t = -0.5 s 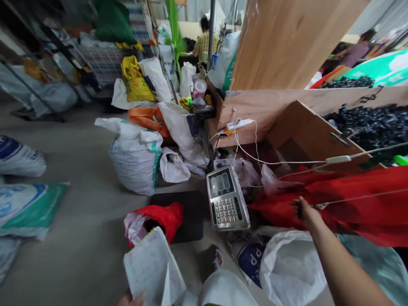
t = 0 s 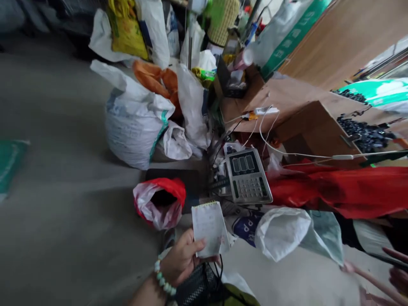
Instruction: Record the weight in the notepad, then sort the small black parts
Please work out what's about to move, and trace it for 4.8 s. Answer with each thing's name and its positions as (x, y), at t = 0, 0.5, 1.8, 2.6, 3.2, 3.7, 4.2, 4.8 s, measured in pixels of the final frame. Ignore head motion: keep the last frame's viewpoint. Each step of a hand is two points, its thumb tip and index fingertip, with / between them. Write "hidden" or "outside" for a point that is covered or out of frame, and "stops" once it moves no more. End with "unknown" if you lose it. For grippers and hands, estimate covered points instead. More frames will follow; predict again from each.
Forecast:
small spiral notepad: (210, 229) (225, 212) outside outside outside outside outside outside
left hand: (209, 239)/(213, 224) (225, 228)/(226, 206) outside outside outside outside outside outside

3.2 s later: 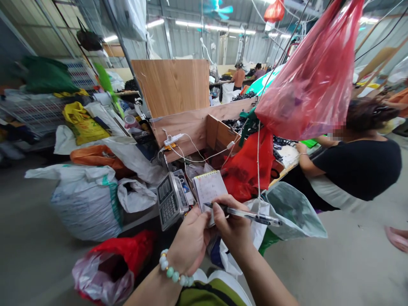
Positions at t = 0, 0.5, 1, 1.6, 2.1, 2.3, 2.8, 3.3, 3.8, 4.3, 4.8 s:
small spiral notepad: (211, 193) (212, 193) (214, 194) (216, 194) (217, 192) (216, 192) (194, 190) (165, 189) (187, 188) (203, 184) (209, 185)
ballpoint pen: (244, 214) (250, 216) (248, 221) (252, 221) (255, 216) (252, 215) (231, 209) (180, 198) (217, 206) (237, 203) (243, 204)
left hand: (216, 206)/(216, 192) (215, 207)/(214, 190) (218, 208)/(216, 190) (219, 207)/(217, 190) (219, 205)/(218, 189) (219, 206)/(218, 189) (194, 203)/(201, 190) (162, 201)/(174, 187) (188, 202)/(194, 186) (205, 198)/(206, 181) (212, 197)/(212, 183)
right hand: (216, 206)/(213, 208) (224, 206)/(219, 199) (220, 210)/(214, 207) (224, 210)/(219, 210) (228, 206)/(223, 204) (225, 205)/(220, 203) (203, 202)/(199, 198) (177, 195)/(177, 193) (196, 198)/(190, 196) (215, 195)/(210, 194) (220, 195)/(215, 192)

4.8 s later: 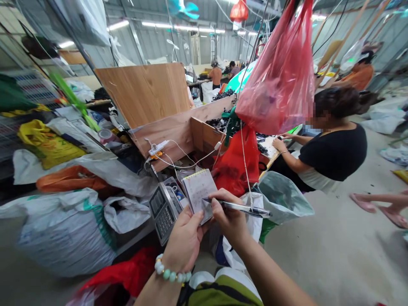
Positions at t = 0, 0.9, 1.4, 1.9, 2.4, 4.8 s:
small spiral notepad: (201, 193) (203, 193) (206, 196) (209, 198) (209, 201) hidden
ballpoint pen: (237, 207) (239, 204) (244, 207) (249, 210) (253, 212) hidden
left hand: (206, 205)/(204, 190) (208, 206)/(205, 190) (211, 209)/(207, 191) (213, 213)/(210, 194) (213, 214)/(209, 195) unknown
right hand: (213, 202)/(208, 200) (217, 201)/(212, 200) (222, 202)/(217, 204) (226, 203)/(221, 205) (229, 206)/(225, 208) outside

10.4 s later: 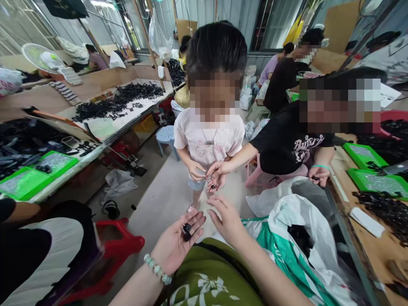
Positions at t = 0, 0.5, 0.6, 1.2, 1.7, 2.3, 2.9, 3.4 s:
small black plastic parts: (186, 231) (182, 210) (186, 209) (158, 234) (175, 213) (196, 194) (196, 194) (205, 190)
left hand: (189, 215)/(196, 211) (182, 200)/(191, 193) (184, 197)/(193, 189) (157, 223)/(165, 216) (179, 200)/(181, 198) (207, 189)/(207, 187) (207, 190)/(208, 187) (213, 189)/(212, 187)
right hand: (210, 213)/(205, 205) (211, 197)/(206, 190) (199, 203)/(191, 198) (209, 179)/(208, 176) (207, 183)/(206, 184) (210, 190)/(207, 185) (208, 190)/(206, 185) (213, 189)/(210, 184)

